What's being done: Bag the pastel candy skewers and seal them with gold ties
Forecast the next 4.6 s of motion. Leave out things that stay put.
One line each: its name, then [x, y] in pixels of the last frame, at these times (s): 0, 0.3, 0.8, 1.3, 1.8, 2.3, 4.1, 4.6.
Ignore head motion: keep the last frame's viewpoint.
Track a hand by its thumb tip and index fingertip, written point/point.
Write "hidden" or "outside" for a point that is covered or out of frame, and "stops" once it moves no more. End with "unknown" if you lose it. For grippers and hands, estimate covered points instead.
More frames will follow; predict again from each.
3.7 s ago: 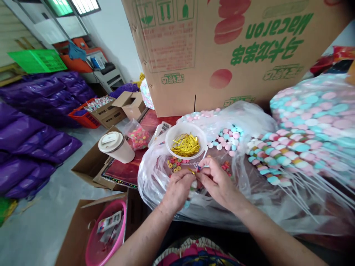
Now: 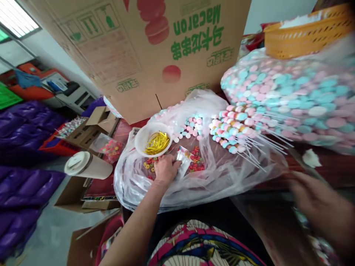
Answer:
clear printed candy bag: [183, 160] [180, 164] [193, 164] [197, 165] [193, 162] [176, 156] [192, 171] [192, 177]
left hand: [179, 161]/[175, 162] [173, 165]/[177, 168] [186, 169]/[184, 175] [194, 169]/[190, 176] [186, 167]/[188, 168] [167, 162]/[173, 163] [185, 179]/[185, 169] [197, 190]/[193, 180]
right hand: [254, 177]/[248, 169] [188, 162]/[186, 149] [191, 165]/[191, 167] [201, 151]/[209, 165] [200, 150]/[204, 158] [248, 127]/[243, 127] unknown

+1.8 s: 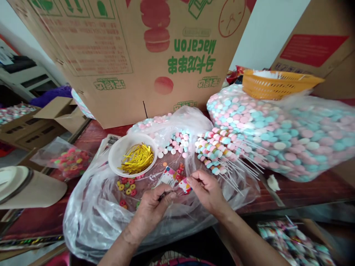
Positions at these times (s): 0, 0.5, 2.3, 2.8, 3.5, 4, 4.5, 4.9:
clear printed candy bag: [181, 188] [163, 182] [181, 203] [178, 207] [177, 207] [178, 205] [180, 212] [177, 209]
pastel candy skewer: hidden hidden hidden [196, 200] [193, 200] [196, 202] [192, 205] [189, 207]
left hand: [174, 195]/[174, 195] [152, 191]/[159, 191] [175, 216]/[172, 199] [185, 227]/[180, 210] [187, 227]/[178, 209] [185, 218]/[177, 204] [192, 238]/[193, 207] [179, 223]/[182, 200]
right hand: [191, 175]/[194, 185] [234, 154]/[229, 152] unknown

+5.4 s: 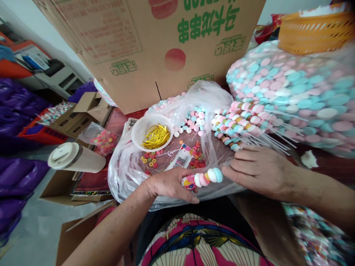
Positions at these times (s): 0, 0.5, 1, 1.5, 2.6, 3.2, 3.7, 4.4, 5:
clear printed candy bag: [189, 182] [195, 178] [199, 179] [194, 176] [185, 169] [175, 163] [173, 170] [178, 186] [134, 185]
pastel candy skewer: [203, 179] [205, 172] [204, 177] [201, 174] [186, 168] [175, 163] [173, 170] [178, 186] [134, 185]
left hand: [200, 204]/[196, 193] [207, 192]/[199, 182] [215, 197]/[210, 163] [195, 195]/[194, 186] [185, 177]/[183, 180] [173, 161]/[177, 168] [180, 178]/[181, 182] [174, 195]/[176, 194] [134, 177]/[141, 182]
right hand: [233, 172]/[223, 172] [233, 166]/[229, 171] [219, 174]/[220, 180] [230, 167]/[223, 171] [205, 156]/[209, 164] [183, 160]/[185, 154] [175, 171]/[182, 177] [182, 187]/[183, 191] [152, 139]/[153, 143]

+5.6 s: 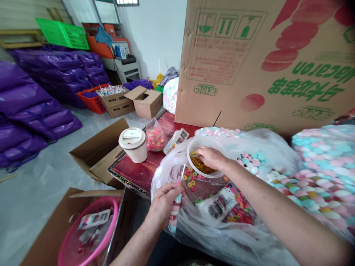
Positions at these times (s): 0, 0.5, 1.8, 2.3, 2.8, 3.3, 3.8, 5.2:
clear printed candy bag: [175, 210] [182, 209] [223, 248] [237, 210] [265, 220] [299, 241] hidden hidden
pastel candy skewer: [175, 210] [182, 209] [223, 248] [237, 210] [265, 220] [299, 241] hidden hidden
gold twist tie: hidden [211, 152] [231, 226] [244, 204] hidden hidden hidden hidden
clear printed candy bag: hidden hidden hidden hidden hidden hidden [226, 195] [251, 208]
left hand: [185, 186]/[183, 193] [190, 186]/[188, 190] [242, 234]/[230, 230] [242, 212]/[218, 187] [252, 219]/[254, 207] [281, 257]/[258, 249] [229, 190]/[221, 189] [262, 209]/[252, 216]
right hand: [201, 157]/[199, 158] [213, 158]/[214, 163] [234, 233]/[226, 236] [252, 217]/[245, 223] [257, 226]/[257, 239] [278, 243]/[269, 227] outside [310, 213]/[305, 231]

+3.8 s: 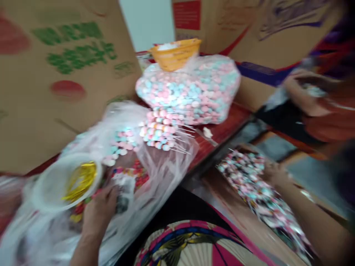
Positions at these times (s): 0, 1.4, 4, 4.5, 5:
clear printed candy bag: [124, 190] [142, 178] [145, 190] [151, 187] [146, 198]
pastel candy skewer: hidden hidden hidden [141, 189] [133, 200]
left hand: [119, 187]/[120, 189] [123, 187]/[127, 195] [139, 199]/[131, 195] [149, 195]/[139, 189] [146, 220]/[147, 188]
right hand: [258, 165]/[261, 165] [140, 159]/[150, 169] unknown

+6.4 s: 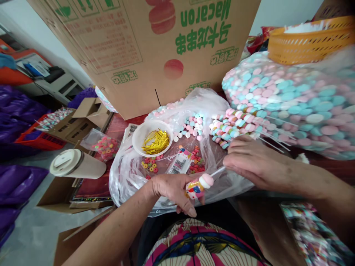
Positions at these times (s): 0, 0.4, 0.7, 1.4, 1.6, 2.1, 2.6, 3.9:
clear printed candy bag: [194, 190] [196, 179] [198, 193] [191, 186] [192, 178] [194, 174] [193, 172] [195, 177]
pastel candy skewer: [200, 185] [203, 177] [205, 189] [198, 186] [198, 178] [195, 174] [195, 171] [197, 177]
left hand: [198, 224]/[201, 203] [203, 192]/[201, 187] [207, 221]/[211, 209] [198, 208]/[197, 191] [201, 190]/[194, 178] [204, 179]/[199, 163] [189, 181]/[191, 179] [209, 194]/[204, 184]
right hand: [231, 164]/[237, 174] [234, 166]/[237, 174] [240, 169]/[238, 178] [234, 175]/[232, 185] [234, 172]/[235, 184] [221, 175]/[216, 182] [224, 160]/[229, 170] [222, 167]/[227, 177]

